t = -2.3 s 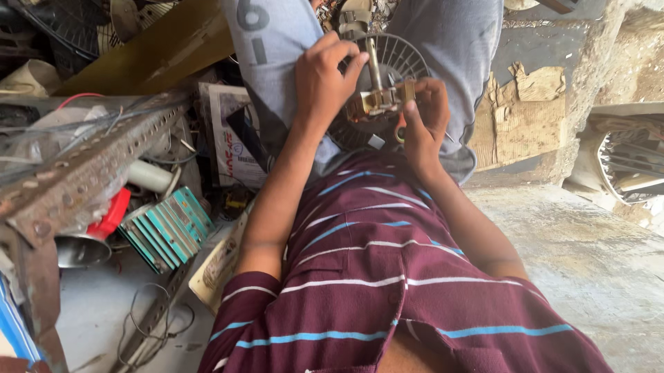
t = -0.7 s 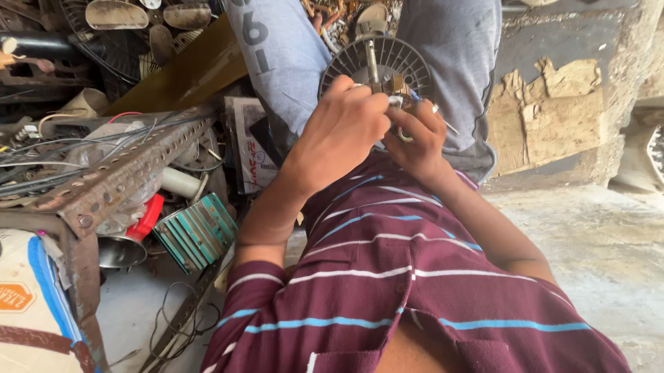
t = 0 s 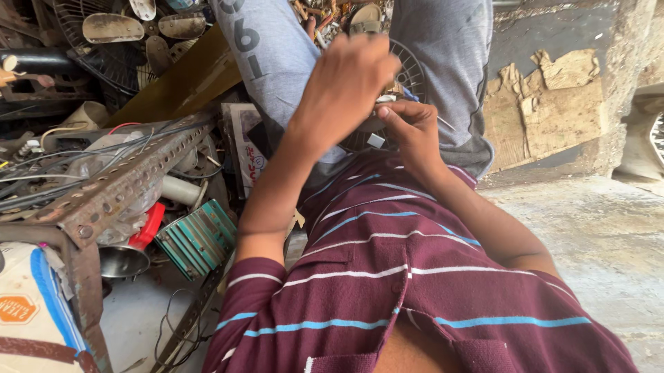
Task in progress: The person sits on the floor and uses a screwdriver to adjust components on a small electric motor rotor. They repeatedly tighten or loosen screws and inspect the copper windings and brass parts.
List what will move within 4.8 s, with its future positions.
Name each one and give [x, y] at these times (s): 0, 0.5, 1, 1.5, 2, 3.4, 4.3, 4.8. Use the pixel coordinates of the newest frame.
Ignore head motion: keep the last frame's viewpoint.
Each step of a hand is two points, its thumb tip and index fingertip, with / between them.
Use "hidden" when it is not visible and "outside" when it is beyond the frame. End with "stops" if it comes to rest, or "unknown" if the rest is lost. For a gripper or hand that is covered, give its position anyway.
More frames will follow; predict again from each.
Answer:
small motor rotor with copper windings and shaft: [388, 93] [370, 98] [372, 99] [373, 95] [376, 95] [373, 91] [375, 92] [369, 91]
left hand: [382, 75]/[381, 73] [374, 56]/[359, 52] [352, 47]/[342, 52] [352, 41]/[340, 48] [352, 27]/[335, 34] [385, 33]/[374, 31] [371, 140]/[365, 142] [372, 32]/[359, 25]
right hand: [382, 112]/[377, 110] [395, 116]/[382, 113] [401, 87]/[393, 80] [398, 72]/[392, 73] [359, 60]/[356, 57] [383, 107]/[388, 111] [382, 122]/[373, 113] [382, 102]/[387, 100]

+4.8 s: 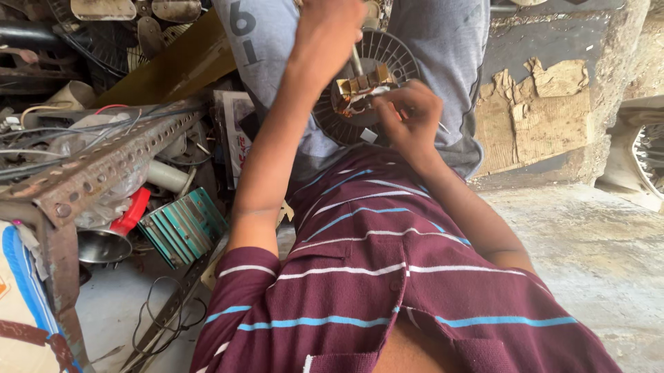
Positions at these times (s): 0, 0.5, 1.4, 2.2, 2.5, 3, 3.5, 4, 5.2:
small motor rotor with copper windings and shaft: [364, 87] [367, 90] [365, 92] [369, 90] [376, 87] [363, 130] [391, 157] [402, 150] [402, 148]
blue-handled screwdriver: [442, 126] [442, 126] [442, 126] [442, 126] [442, 126] [442, 126] [442, 126] [442, 126] [565, 171]
left hand: [370, 27]/[357, 19] [368, 129]/[361, 125] [366, 41]/[352, 37] [365, 133]/[358, 139] [370, 116]/[368, 117] [367, 86]/[360, 77] [385, 93]/[368, 92] [399, 89]/[382, 84] [401, 76]/[387, 67]
right hand: [377, 99]/[381, 97] [393, 41]/[367, 75] [394, 42]/[368, 70] [370, 122]/[373, 107] [362, 123]/[362, 115] [381, 148]/[368, 146] [397, 163]/[400, 160] [465, 167]/[463, 139] [530, 172]/[539, 164]

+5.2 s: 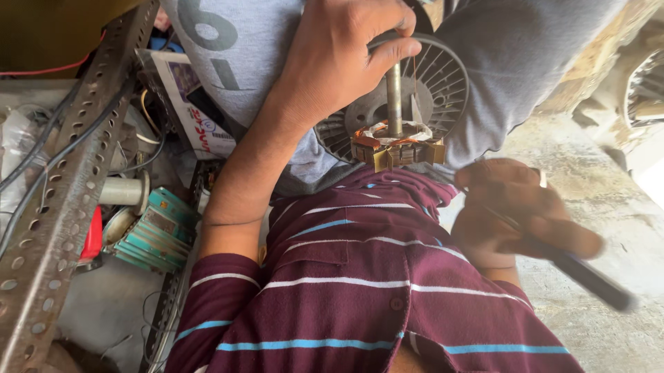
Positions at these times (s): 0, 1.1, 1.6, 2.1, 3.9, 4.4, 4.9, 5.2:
small motor rotor with copper windings and shaft: [398, 145] [401, 152] [401, 153] [402, 153] [398, 145] [373, 93] [389, 44] [382, 50]
blue-handled screwdriver: [560, 259] [515, 221] [508, 207] [522, 230] [452, 103] [427, 243] stops
left hand: [414, 51]/[397, 37] [421, 64]/[413, 52] [422, 61]/[412, 53] [424, 64]/[415, 54] [406, 53]/[397, 42] [344, 54]/[323, 53] [371, 100]/[366, 93] [354, 91]/[352, 82]
right hand: [525, 211]/[537, 203] [481, 204]/[511, 213] [474, 205]/[489, 201] [492, 213]/[508, 211] [459, 135]/[459, 131] [446, 87]/[388, 61] [466, 6]/[391, 1] [445, 15]/[379, 7]

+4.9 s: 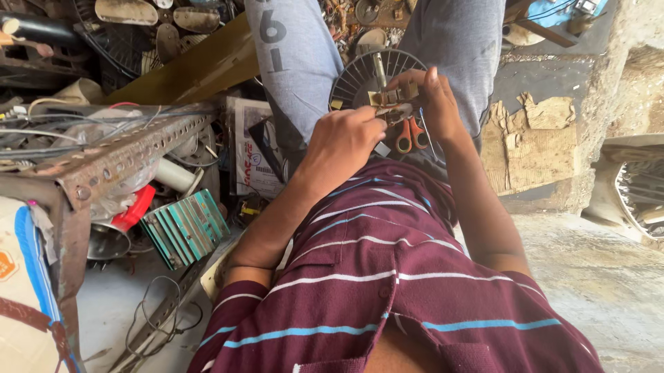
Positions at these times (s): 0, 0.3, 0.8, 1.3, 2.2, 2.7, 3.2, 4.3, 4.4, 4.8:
small motor rotor with copper windings and shaft: [392, 100] [387, 98] [384, 101] [391, 99] [379, 107] [371, 112] [374, 111] stops
left hand: [382, 135]/[378, 130] [369, 118]/[368, 112] [378, 141]/[375, 131] [386, 108]/[380, 112] [368, 142]/[364, 146] [382, 49]/[372, 43] [369, 148]/[368, 149] [367, 51]/[352, 49] [356, 68]/[341, 70] [381, 168]/[381, 154]
right hand: [438, 70]/[392, 89] [425, 71]/[384, 88] [405, 64]/[383, 82] [380, 124]/[384, 123] [380, 138]/[375, 127] [404, 101]/[397, 101] [388, 113]/[385, 100] [427, 111]/[403, 107] [410, 66]/[381, 91] [393, 104]/[393, 93]

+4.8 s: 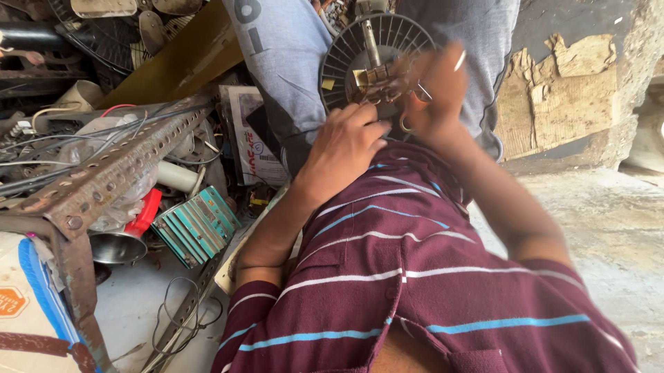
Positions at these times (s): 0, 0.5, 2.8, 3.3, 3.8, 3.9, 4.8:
left hand: [389, 145]/[387, 130] [391, 15]/[379, 9] [346, 32]/[335, 33] [373, 123]/[367, 127] [363, 13]/[351, 10] [352, 29]/[339, 28] [387, 14]/[374, 10]
right hand: [396, 73]/[396, 60] [394, 86]/[398, 85] [403, 35]/[386, 54] [384, 115]/[375, 104] [404, 52]/[389, 61] [397, 27]/[376, 55] [397, 76]/[399, 74]

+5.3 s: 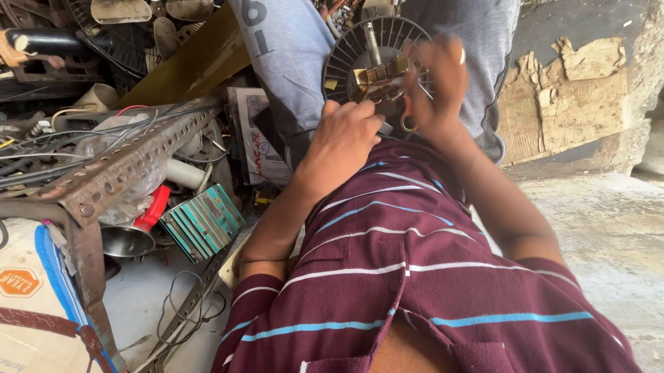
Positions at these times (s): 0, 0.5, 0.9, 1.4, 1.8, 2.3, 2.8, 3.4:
small motor rotor with copper windings and shaft: [380, 79] [380, 78] [391, 73] [375, 85] [384, 83] [396, 74] [383, 85] [395, 77]
left hand: [381, 132]/[378, 128] [374, 128]/[365, 138] [383, 103]/[375, 109] [369, 32]/[359, 28] [358, 62]/[346, 63] [386, 90]/[389, 86] [353, 42]/[337, 41] [383, 119]/[377, 125]
right hand: [401, 76]/[398, 65] [383, 116]/[375, 103] [378, 109]/[379, 101] [411, 101]/[395, 93] [407, 33]/[386, 64] [388, 106]/[390, 100] [417, 26]/[390, 58] [387, 118]/[388, 105]

